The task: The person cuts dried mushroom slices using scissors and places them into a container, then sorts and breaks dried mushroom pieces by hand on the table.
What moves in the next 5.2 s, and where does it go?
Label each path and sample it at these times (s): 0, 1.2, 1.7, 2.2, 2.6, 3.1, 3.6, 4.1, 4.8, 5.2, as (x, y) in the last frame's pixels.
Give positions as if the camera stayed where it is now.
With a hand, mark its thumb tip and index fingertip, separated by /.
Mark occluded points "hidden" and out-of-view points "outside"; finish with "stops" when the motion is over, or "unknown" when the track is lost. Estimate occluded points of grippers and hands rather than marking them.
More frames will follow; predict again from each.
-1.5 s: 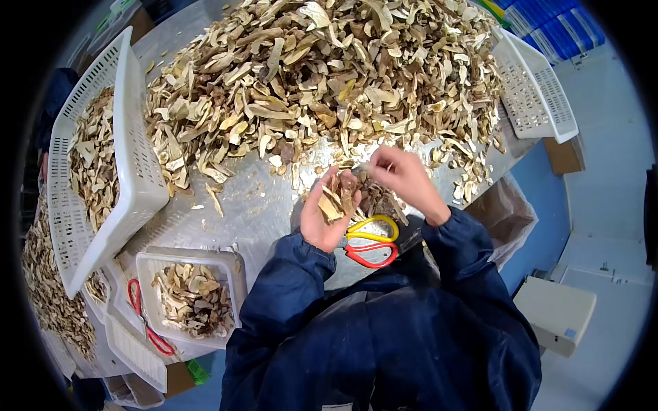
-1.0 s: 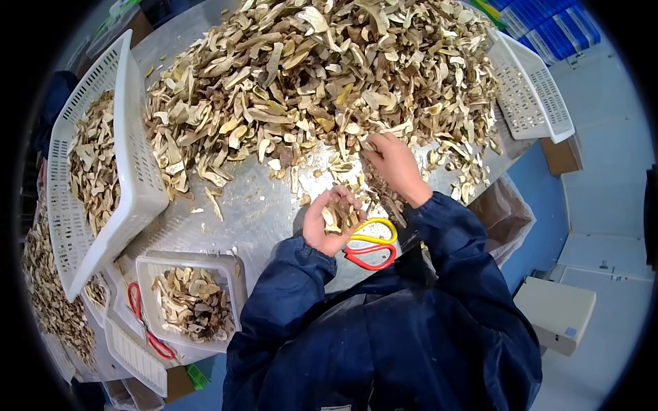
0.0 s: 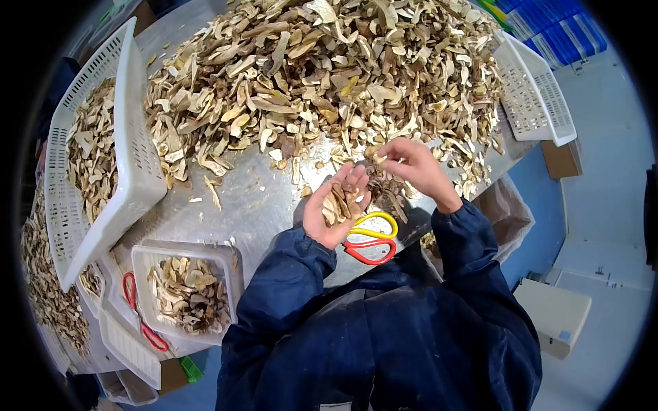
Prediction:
handful of dried mushroom slices: (339, 202) (340, 202) (338, 202) (343, 202) (346, 201) (348, 194) (147, 333) hidden hidden hidden
pale dried mushroom slice: hidden hidden hidden hidden hidden hidden (381, 165) (371, 198) (365, 224) (357, 217)
left hand: (329, 181)/(348, 164) (320, 180)/(332, 170) (322, 177)/(340, 161) (334, 180)/(344, 165) (338, 182)/(343, 163) (327, 184)/(334, 162) (131, 336)/(121, 314) (260, 290)/(249, 278) (209, 325)/(202, 323) (224, 323)/(220, 323)
right hand: (383, 163)/(381, 153) (356, 128)/(366, 122) (356, 188)/(357, 161) (355, 175)/(363, 177) (366, 176)/(366, 174) (372, 172)/(369, 167) (384, 166)/(377, 159) (372, 202)/(368, 197) (364, 229)/(360, 224) (358, 227)/(357, 226)

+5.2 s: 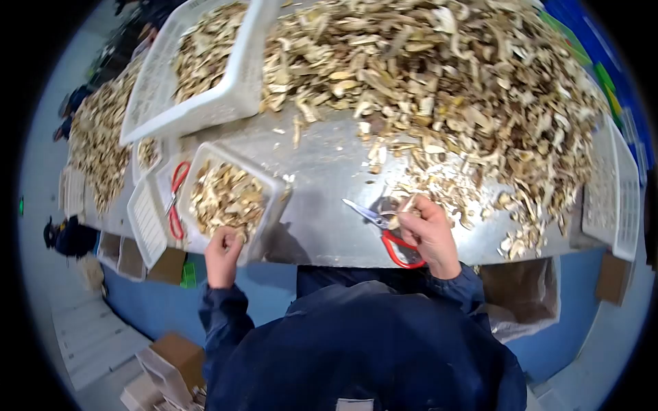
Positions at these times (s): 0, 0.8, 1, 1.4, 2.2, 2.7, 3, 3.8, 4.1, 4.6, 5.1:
pale dried mushroom slice: (405, 207) (422, 220) (430, 217) (438, 218) (435, 230) (470, 230) (450, 229) hidden hidden hidden hidden
dried mushroom crumbs: hidden (506, 198) (506, 198) (506, 198) (506, 198) (506, 198) (506, 198) (506, 198) (506, 198) (501, 206) (548, 273)
left hand: (243, 238)/(240, 237) (418, 197)/(431, 202) (423, 195)/(441, 197) (418, 195)/(424, 192) (433, 232)/(433, 225) (431, 217)/(428, 226) (447, 235)/(448, 237) (439, 224)/(438, 229) (445, 270)/(439, 281) (450, 271)/(443, 282) (465, 226)/(469, 233)
right hand: (402, 216)/(401, 214) (466, 219)/(459, 226) (436, 228)/(446, 212) (451, 221)/(442, 220) (441, 233)/(441, 236) (487, 215)/(472, 198) (467, 218)/(470, 193) (518, 232)/(511, 240) (500, 225)/(515, 217) (412, 202)/(419, 199) (524, 278)/(527, 280)

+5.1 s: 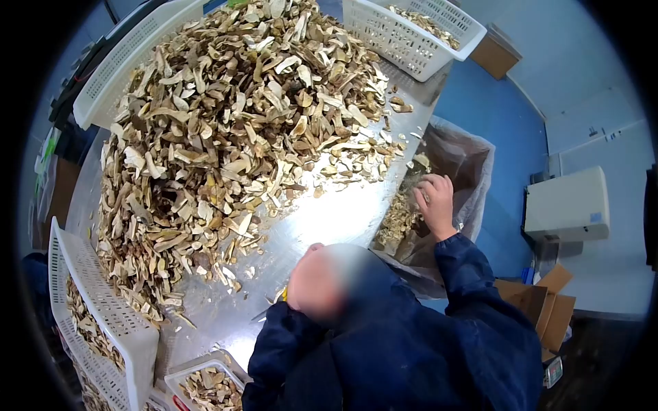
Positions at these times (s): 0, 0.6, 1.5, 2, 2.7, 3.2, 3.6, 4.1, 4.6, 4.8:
handful of dried mushroom slices: hidden (295, 270) (287, 269) (286, 263) (286, 262) (287, 256) (282, 258) (287, 260) (281, 259) (282, 259)
left hand: (315, 248)/(325, 246) (290, 249)/(297, 241) (276, 249)/(277, 241) (271, 246)/(277, 225) (270, 246)/(276, 231) (265, 244)/(269, 221) (258, 245)/(263, 225) (268, 247)/(274, 240) (259, 249)/(262, 240) (259, 248)/(262, 241)
right hand: (418, 189)/(422, 187) (363, 147)/(363, 139) (317, 167)/(317, 163) (296, 177)/(309, 174) (296, 174)/(294, 165) (293, 211)/(295, 203) (293, 189)/(294, 187) (296, 248)/(300, 245) (310, 214)/(314, 216) (299, 258)/(302, 256)

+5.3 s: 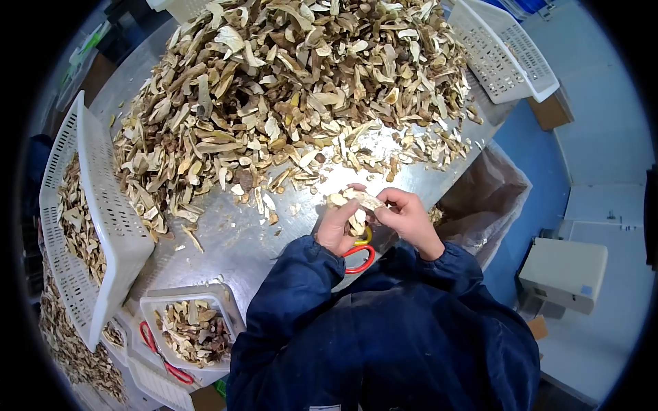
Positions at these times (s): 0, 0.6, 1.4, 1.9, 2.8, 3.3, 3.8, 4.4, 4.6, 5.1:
handful of dried mushroom slices: (356, 210) (346, 214) (341, 206) (342, 207) (345, 211) (346, 214) (339, 208) stops
left hand: (354, 198)/(359, 185) (341, 194)/(346, 191) (338, 192)/(339, 179) (339, 191)/(342, 176) (352, 195)/(353, 188) (353, 196)/(352, 190) (336, 192)/(338, 178) (330, 190)/(333, 181) stops
right hand: (376, 210)/(373, 209) (385, 193)/(383, 195) (372, 157)/(369, 161) (369, 136)/(369, 131) (366, 184)/(365, 180) (377, 180)/(377, 187) (371, 153)/(368, 148) (379, 157)/(384, 153) (371, 172)/(374, 168) (376, 183)/(374, 177)

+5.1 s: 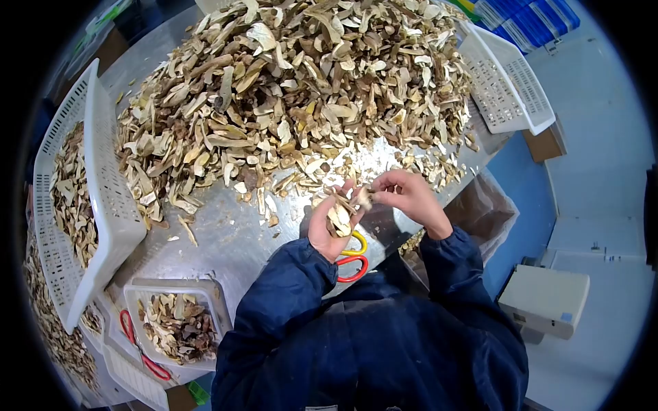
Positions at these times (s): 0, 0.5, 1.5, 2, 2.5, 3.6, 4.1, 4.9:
right hand: (380, 197)/(378, 191) (383, 192)/(382, 189) (368, 185)/(377, 170) (466, 194)/(468, 196) (413, 144)/(414, 123) (401, 162)/(398, 157) (401, 158)/(395, 153) (393, 173)/(380, 164)

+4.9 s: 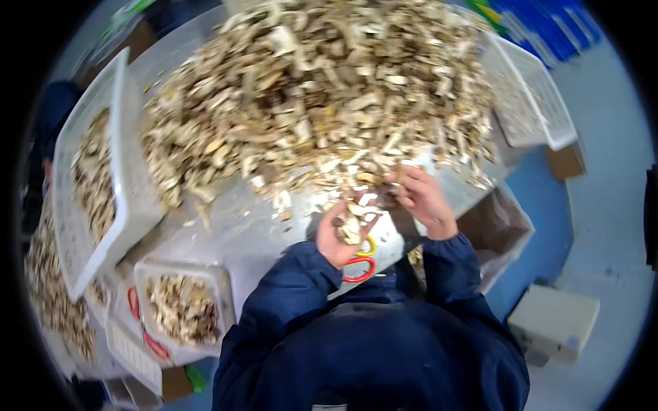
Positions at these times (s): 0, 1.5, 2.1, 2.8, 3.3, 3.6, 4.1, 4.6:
small pale mushroom piece: hidden (335, 247) (364, 251) (360, 224) (361, 222) (364, 220) (351, 232) hidden
thin dried mushroom slice: hidden hidden hidden hidden hidden hidden (412, 191) (365, 214)
left hand: (341, 202)/(349, 192) (333, 255)/(341, 260) (365, 255)/(360, 274) (363, 212)/(369, 218) (359, 208)/(375, 211) (341, 195)/(374, 193) (355, 209)/(365, 201) (363, 216)/(363, 210)
right hand: (405, 177)/(394, 168) (355, 243)/(350, 237) (368, 243)/(368, 263) (408, 184)/(406, 182) (405, 192)/(411, 189) (383, 206)/(383, 198) (412, 196)/(418, 199) (373, 218)/(373, 219)

